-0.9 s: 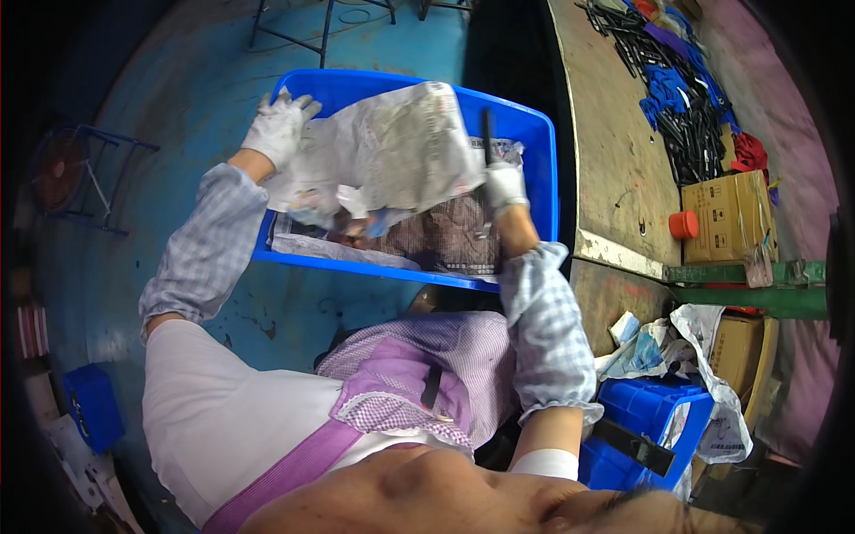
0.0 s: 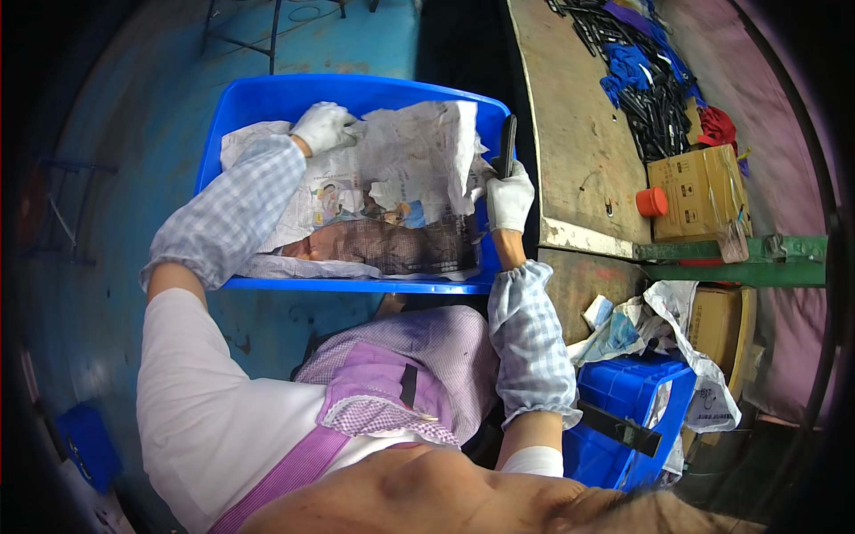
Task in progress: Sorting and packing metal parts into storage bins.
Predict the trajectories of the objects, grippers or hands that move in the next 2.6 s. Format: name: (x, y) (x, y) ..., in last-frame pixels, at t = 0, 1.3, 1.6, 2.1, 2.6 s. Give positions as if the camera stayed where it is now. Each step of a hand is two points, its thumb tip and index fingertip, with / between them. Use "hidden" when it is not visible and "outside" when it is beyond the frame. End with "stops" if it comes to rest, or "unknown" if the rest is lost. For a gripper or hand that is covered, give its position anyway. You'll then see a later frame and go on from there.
crumpled newspaper sheet: (374, 174) (363, 196) (361, 192) (344, 201) (344, 201)
black-handled metal tool: (506, 155) (454, 152) (453, 185) (298, 133) (292, 140)
left hand: (352, 139)/(359, 120) (303, 241)/(312, 192) (298, 224)/(302, 182) (282, 225)/(299, 173) (278, 159)/(276, 154)
right hand: (490, 169)/(496, 163) (459, 166)/(465, 156) (450, 195)/(458, 191) (309, 147)/(300, 125) (363, 85)/(321, 51)

